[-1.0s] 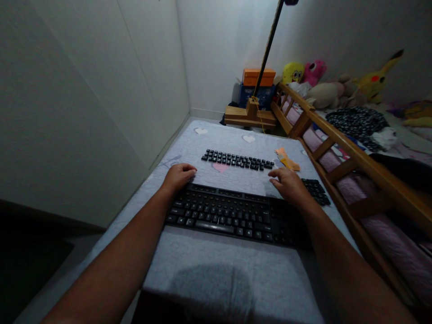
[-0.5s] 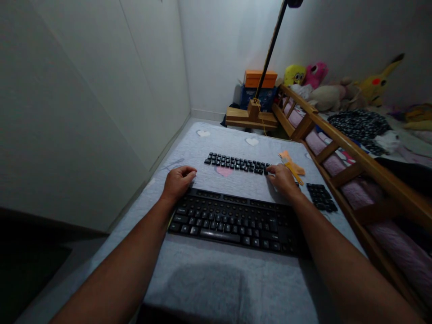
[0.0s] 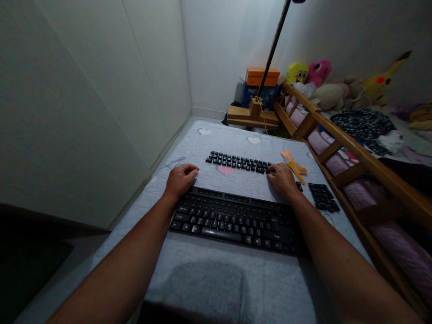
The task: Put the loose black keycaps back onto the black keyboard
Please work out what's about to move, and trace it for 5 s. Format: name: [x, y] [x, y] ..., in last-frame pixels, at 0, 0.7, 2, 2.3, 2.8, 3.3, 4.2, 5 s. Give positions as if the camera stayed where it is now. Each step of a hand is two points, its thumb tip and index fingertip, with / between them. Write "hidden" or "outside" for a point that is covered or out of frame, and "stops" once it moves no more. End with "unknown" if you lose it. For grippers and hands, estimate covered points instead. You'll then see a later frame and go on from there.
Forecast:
black keycap: [268, 171] [268, 172] [268, 184] [266, 184] [265, 182] [267, 189] [267, 215] [267, 215]
right hand: [270, 174]/[267, 172] [269, 174]/[267, 171] [271, 183]/[266, 184] [269, 187]/[265, 180] [269, 184]/[266, 182] [270, 193]/[268, 191] [269, 219]/[266, 217] [269, 219]/[266, 218]

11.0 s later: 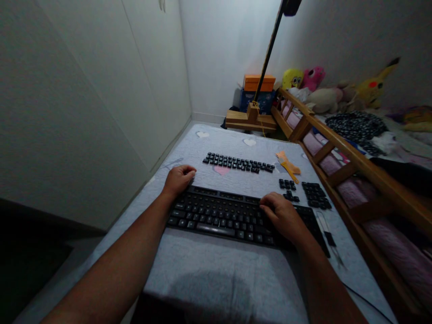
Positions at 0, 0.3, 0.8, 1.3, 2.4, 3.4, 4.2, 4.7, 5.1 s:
black keycap: [257, 171] [257, 171] [257, 171] [257, 170] [260, 181] [254, 210] stops
right hand: [264, 206]/[262, 209] [268, 188]/[265, 188] [261, 174]/[257, 171] [261, 171]/[259, 171] [262, 183]/[260, 180] [257, 215]/[252, 211] stops

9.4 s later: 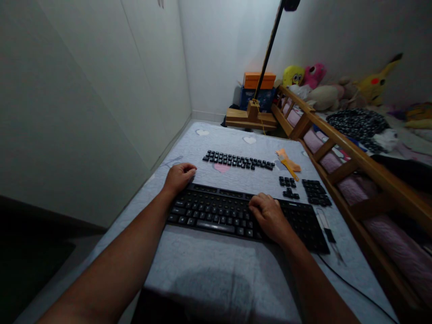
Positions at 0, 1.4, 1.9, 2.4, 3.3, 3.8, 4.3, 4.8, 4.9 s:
right hand: [252, 207]/[250, 210] [253, 206]/[250, 210] [254, 208]/[250, 209] [255, 208]/[252, 209] [255, 209]/[251, 211] [254, 208]/[252, 206] [255, 205]/[253, 207] [258, 170]/[254, 168] [256, 170]/[253, 166]

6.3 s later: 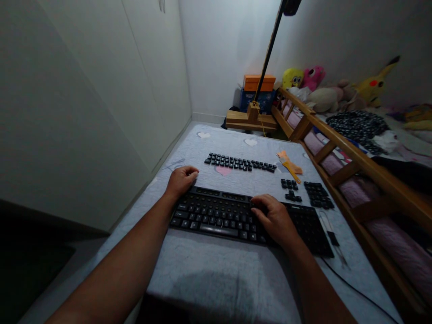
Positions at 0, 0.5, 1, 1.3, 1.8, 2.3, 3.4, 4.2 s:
black keycap: [252, 204] [250, 211] [249, 212] [248, 212] [248, 212] [247, 212] hidden hidden
right hand: [254, 209]/[251, 205] [251, 213]/[249, 213] [250, 215]/[247, 215] stops

